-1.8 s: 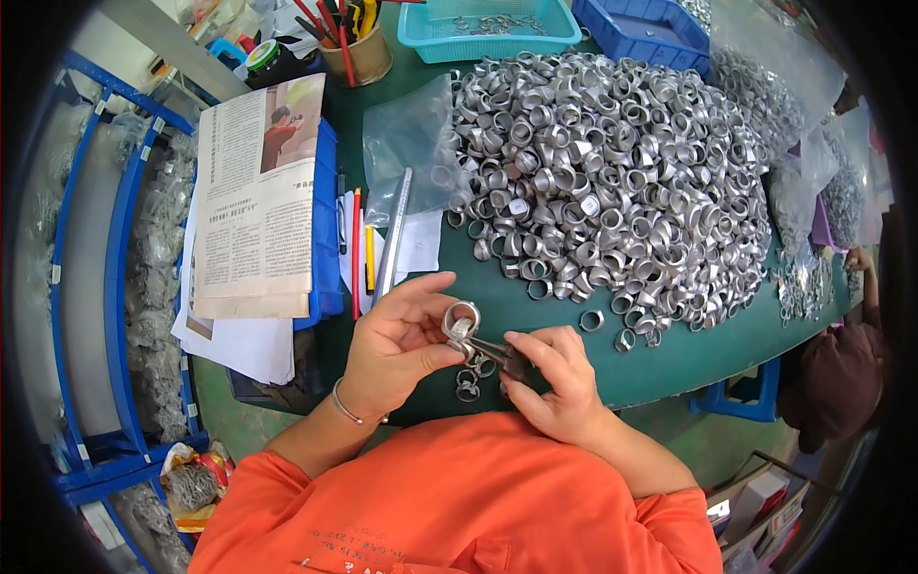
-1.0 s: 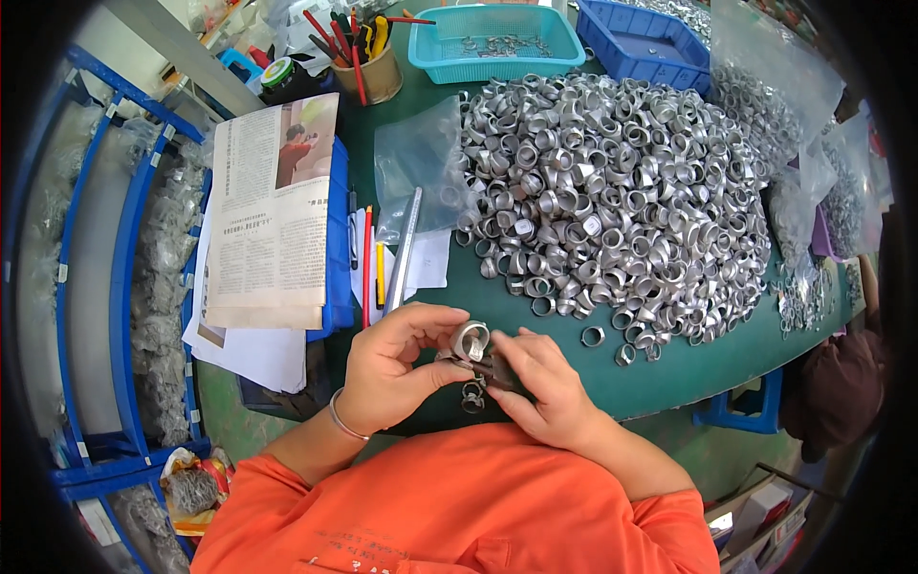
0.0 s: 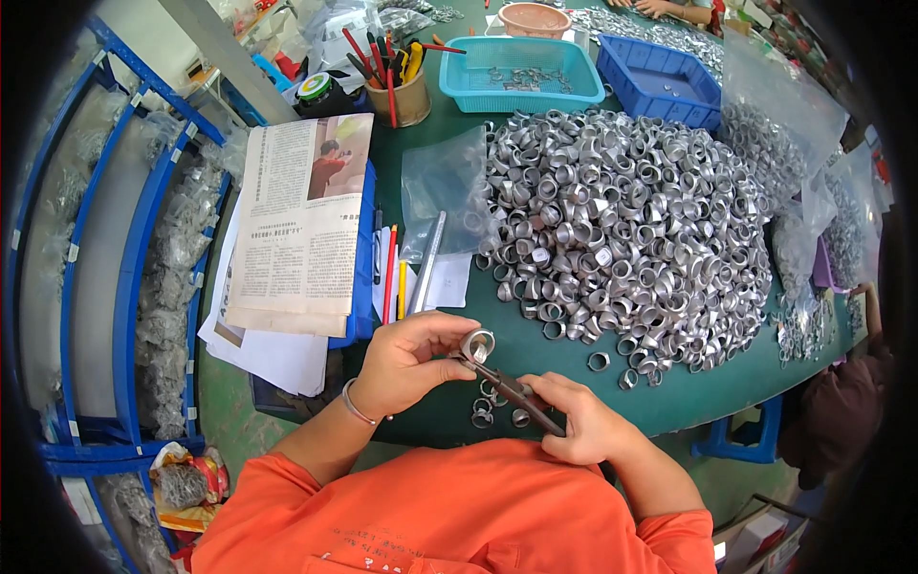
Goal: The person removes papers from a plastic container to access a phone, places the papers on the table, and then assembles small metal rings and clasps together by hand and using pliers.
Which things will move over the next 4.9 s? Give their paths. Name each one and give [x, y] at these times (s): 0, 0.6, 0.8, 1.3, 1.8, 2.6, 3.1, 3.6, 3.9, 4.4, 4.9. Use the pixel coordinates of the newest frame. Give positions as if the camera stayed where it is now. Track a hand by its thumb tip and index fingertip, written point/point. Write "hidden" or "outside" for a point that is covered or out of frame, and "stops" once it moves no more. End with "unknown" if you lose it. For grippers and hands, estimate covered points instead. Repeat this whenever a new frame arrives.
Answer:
needle-nose pliers with green handle: [519, 397] [521, 402] [523, 404] [528, 391] [535, 387] [540, 371] [545, 369] [545, 375] [568, 353] [556, 348] [556, 348]
interlocked pair of silver rings: [476, 347] [478, 344] [479, 342] [491, 330] [493, 338] [494, 317] [492, 309] [492, 315] [492, 338] [522, 375] [529, 386]
left hand: [468, 371]/[475, 326] [467, 370]/[477, 322] [468, 368]/[476, 322] [477, 342]/[478, 348] [515, 366]/[480, 344] [525, 352]/[486, 328] [512, 336]/[487, 319] [458, 305]/[487, 347] [469, 317]/[482, 351] [495, 348]/[513, 371] [518, 374]/[522, 387]
right hand: [547, 436]/[520, 384] [545, 446]/[519, 419] [545, 449]/[510, 420] [547, 444]/[510, 398] [540, 425]/[527, 372] [561, 412]/[529, 374] [557, 410]/[530, 380] [567, 428]/[527, 380] [579, 392]/[586, 337] [527, 390]/[531, 360] [536, 388]/[535, 363]

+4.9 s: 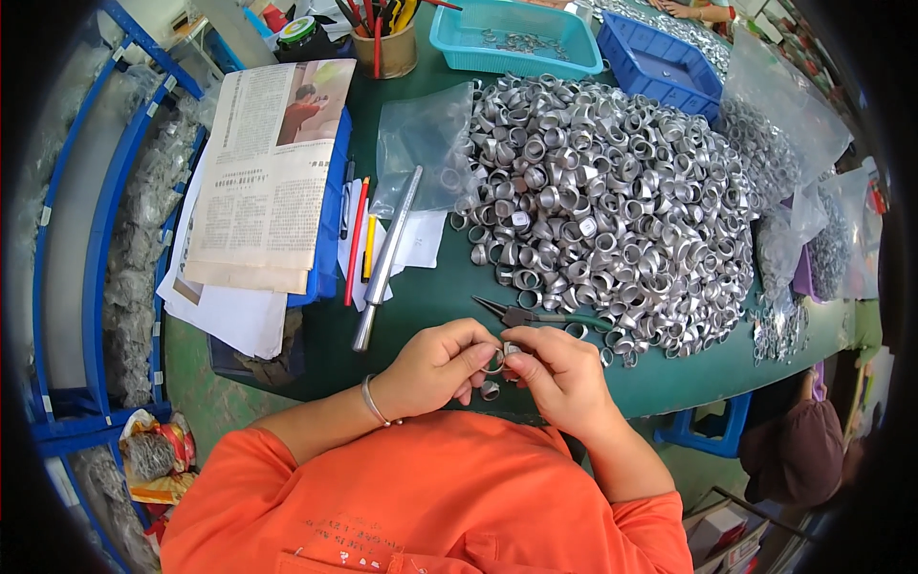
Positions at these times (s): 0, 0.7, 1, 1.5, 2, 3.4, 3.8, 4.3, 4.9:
left hand: [490, 344]/[494, 357] [486, 340]/[488, 339] [490, 356]/[491, 348] [487, 346]/[489, 338] [497, 361]/[500, 345] [495, 370]/[496, 351] [496, 376]/[498, 336] [488, 351]/[495, 343] [497, 376]/[495, 350]
right hand: [509, 359]/[510, 333] [507, 369]/[504, 337] [514, 378]/[507, 344] [507, 374]/[506, 342] [503, 381]/[517, 352] [507, 381]/[517, 353] [514, 379]/[524, 347] [511, 378]/[519, 351] [516, 369]/[525, 350]

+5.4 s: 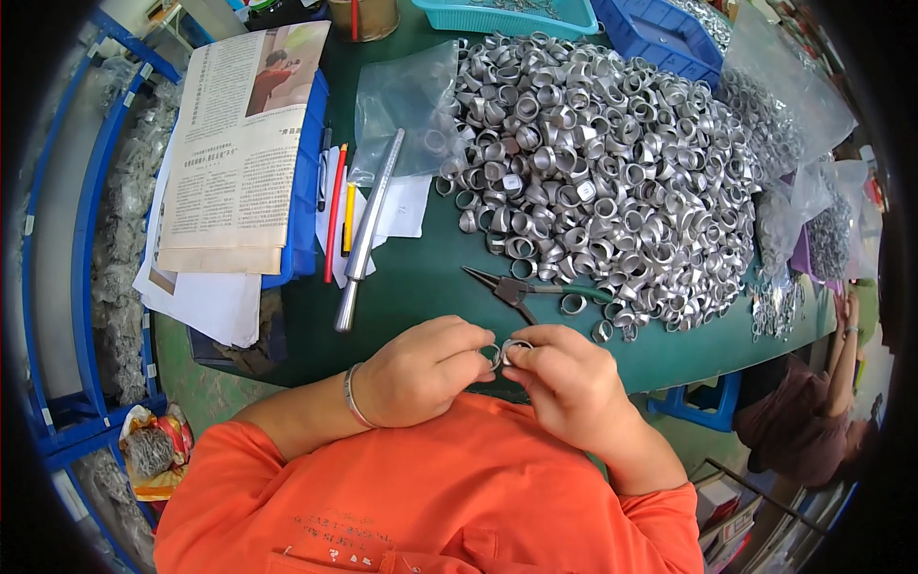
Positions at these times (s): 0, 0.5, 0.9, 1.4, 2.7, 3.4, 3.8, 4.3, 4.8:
interlocked pair of silver rings: [502, 354] [499, 363] [499, 350] [499, 335] [499, 324] [499, 329] [496, 347] [487, 341] [487, 339]
left hand: [485, 371]/[478, 360] [488, 383]/[478, 367] [483, 367]/[475, 360] [486, 366]/[472, 355] [478, 333]/[477, 314] [487, 345]/[479, 326] [488, 367]/[476, 349] [479, 361]/[487, 323] [482, 365]/[477, 322]
right hand: [527, 362]/[517, 343] [512, 366]/[510, 342] [512, 366]/[510, 335] [508, 351]/[508, 311] [503, 338]/[521, 324] [516, 320]/[517, 321] [507, 334]/[507, 331] [495, 365]/[503, 348] [503, 351]/[510, 321]

